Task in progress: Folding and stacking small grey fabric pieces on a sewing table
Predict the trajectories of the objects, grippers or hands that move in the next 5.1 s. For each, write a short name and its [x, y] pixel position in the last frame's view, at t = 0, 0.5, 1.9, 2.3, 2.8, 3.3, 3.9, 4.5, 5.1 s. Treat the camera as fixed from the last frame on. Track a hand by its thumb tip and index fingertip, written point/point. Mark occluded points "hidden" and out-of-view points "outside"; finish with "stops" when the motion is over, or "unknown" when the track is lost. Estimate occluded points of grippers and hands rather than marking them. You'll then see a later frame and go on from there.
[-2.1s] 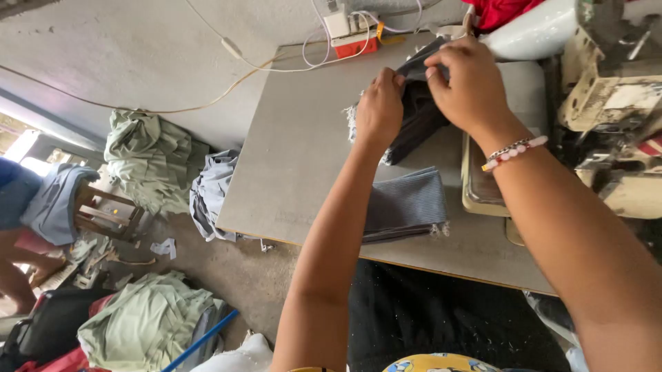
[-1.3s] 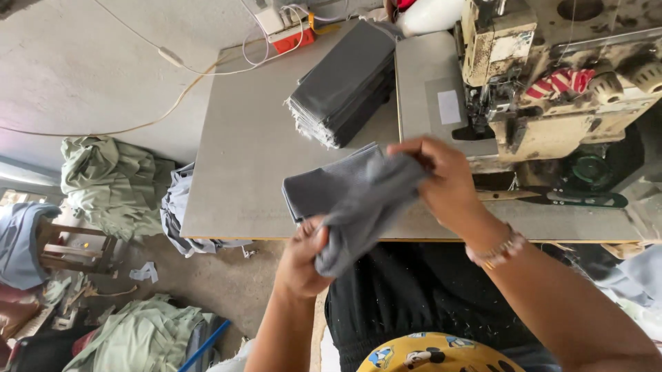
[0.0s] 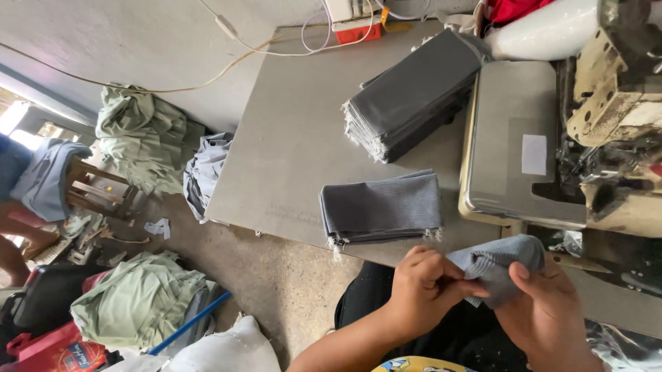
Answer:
grey ribbed fabric piece: [496, 267] [478, 267] [472, 269] [472, 260] [464, 256] [445, 229] [427, 246] [390, 226] [351, 232]
left hand: [484, 289]/[453, 282] [473, 275]/[452, 245] [473, 266]/[456, 242] [470, 261]/[455, 240] [468, 261]/[458, 236] [435, 204]/[425, 192] [446, 198]/[437, 188] [384, 166]/[389, 155] [303, 218]/[307, 207]
right hand: [516, 263]/[510, 257] [491, 267]/[480, 251] [481, 265]/[485, 244] [487, 268]/[486, 228] [488, 261]/[503, 231] [451, 277]/[475, 265] [421, 311]/[420, 287] [422, 311]/[413, 299] [438, 246]/[430, 197]

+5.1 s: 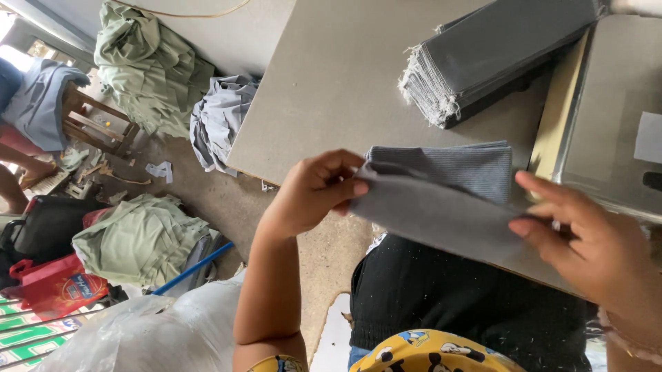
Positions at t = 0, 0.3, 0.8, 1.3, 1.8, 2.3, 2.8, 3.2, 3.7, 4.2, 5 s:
grey ribbed fabric piece: [437, 212] [440, 178] [468, 183] stops
grey ribbed fabric piece: [507, 43] [507, 43] [529, 22] [520, 11] [511, 49] [507, 266] [565, 265] [554, 286] [531, 279] [535, 284] [498, 271]
left hand: [363, 186]/[367, 173] [368, 188]/[384, 189] [513, 67]/[494, 43] [494, 60]/[491, 50] [437, 57]/[467, 19] [439, 229]/[409, 232] [500, 252]/[521, 257] [506, 300]/[512, 304] [525, 295]/[513, 276] [521, 293]/[510, 278] [501, 276]/[469, 267]
right hand: [519, 236]/[524, 179] [494, 211]/[494, 193] outside [546, 12]/outside [564, 46]/[576, 20] [602, 281]/[593, 274] outside/[645, 250] outside/[630, 201] [558, 277]/[573, 256] [577, 258]/[588, 243] [514, 277]/[514, 262]

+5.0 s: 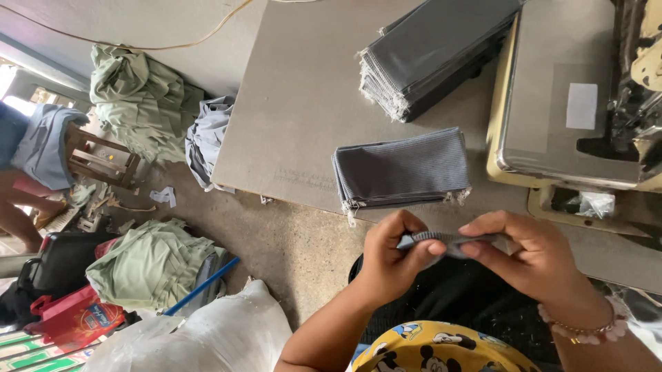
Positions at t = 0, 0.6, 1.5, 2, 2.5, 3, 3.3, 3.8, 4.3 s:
grey ribbed fabric piece: [451, 244] [470, 234] [486, 183] [495, 186] [496, 182] [416, 177] [419, 177] [392, 169] [392, 169]
grey ribbed fabric piece: [441, 39] [441, 39] [441, 39] [441, 39] [441, 39] [441, 39] [441, 39] [441, 39] outside
left hand: [442, 246]/[419, 242] [465, 225]/[453, 209] [491, 114]/[480, 103] [512, 116]/[502, 102] [518, 111]/[511, 93] [388, 126]/[375, 116] [346, 164]/[347, 147] [316, 154]/[334, 142] [429, 13]/[431, 28]
right hand: [467, 248]/[465, 233] [449, 273]/[450, 241] [458, 274]/[494, 281] [455, 275]/[453, 280] [446, 264]/[475, 290] [480, 251]/[480, 250] [504, 200]/[514, 139] [497, 190]/[474, 160] outside

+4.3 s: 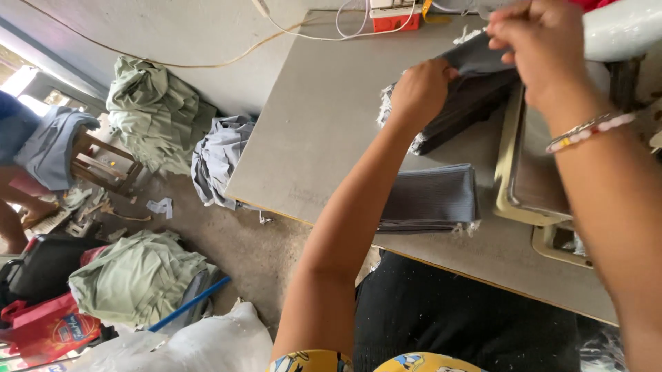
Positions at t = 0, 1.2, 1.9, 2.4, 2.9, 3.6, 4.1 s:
grey ribbed fabric piece: [474, 58] [429, 147] [462, 304] [451, 311] [483, 315] [468, 315] [477, 298]
left hand: [447, 69]/[447, 80] [398, 149]/[415, 114] [415, 299]/[422, 295] [409, 309]/[412, 318] [464, 330]/[475, 323] [462, 317]/[469, 324] [443, 295]/[447, 288]
right hand: [495, 25]/[491, 20] [440, 178]/[447, 148] [519, 314]/[503, 306] [492, 290]/[486, 276] [530, 320]/[508, 312] [490, 308]/[478, 290] [501, 305]/[486, 296]

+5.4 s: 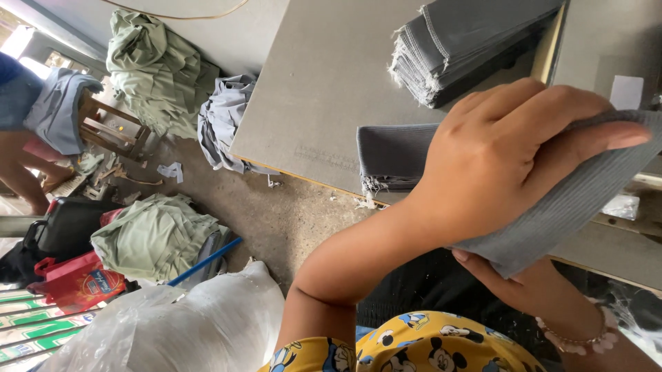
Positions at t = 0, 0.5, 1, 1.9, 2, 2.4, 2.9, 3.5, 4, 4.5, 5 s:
grey ribbed fabric piece: [559, 207] [503, 215] [446, 140] [428, 192] [416, 185] [427, 190] [399, 178] [425, 113] [413, 132] [435, 141] [435, 141]
grey ribbed fabric piece: [491, 18] [491, 18] [491, 18] [491, 18] [491, 18] [491, 18] [491, 18] [491, 18] [491, 18] outside outside
left hand: [621, 138]/[599, 118] [582, 112]/[555, 100] [378, 117]/[368, 114] [394, 136]/[392, 132] [396, 136]/[394, 132] [445, 192]/[434, 181] [388, 169]/[376, 155] [346, 120]/[351, 112] [407, 160]/[400, 127] [482, 24]/[478, 18] outside
right hand: [461, 258]/[455, 225] [448, 285]/[440, 270] [523, 195]/[519, 175] [551, 263]/[528, 266] [541, 253]/[516, 266] [442, 227]/[453, 172] [452, 238]/[448, 218] [511, 161]/[515, 140] [428, 176]/[445, 122] outside outside

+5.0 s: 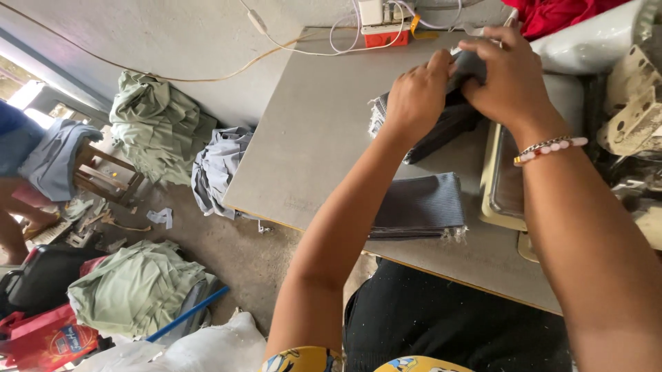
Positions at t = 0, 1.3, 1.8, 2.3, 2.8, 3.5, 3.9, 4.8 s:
grey ribbed fabric piece: [465, 70] [496, 324] [490, 309] [483, 295] [495, 265] [513, 251] [513, 254] [477, 282]
left hand: [455, 69]/[442, 73] [485, 325]/[506, 348] [435, 287]/[453, 280] [484, 305]/[477, 271] [521, 207]/[507, 201] [506, 200]/[494, 193] [497, 205]/[485, 201] [466, 278]/[450, 256]
right hand: [471, 82]/[461, 49] [578, 306]/[544, 309] [540, 306]/[498, 281] [491, 309]/[470, 304] [466, 342]/[466, 333] [509, 302]/[513, 227] [514, 299]/[512, 233] [546, 287]/[534, 261]

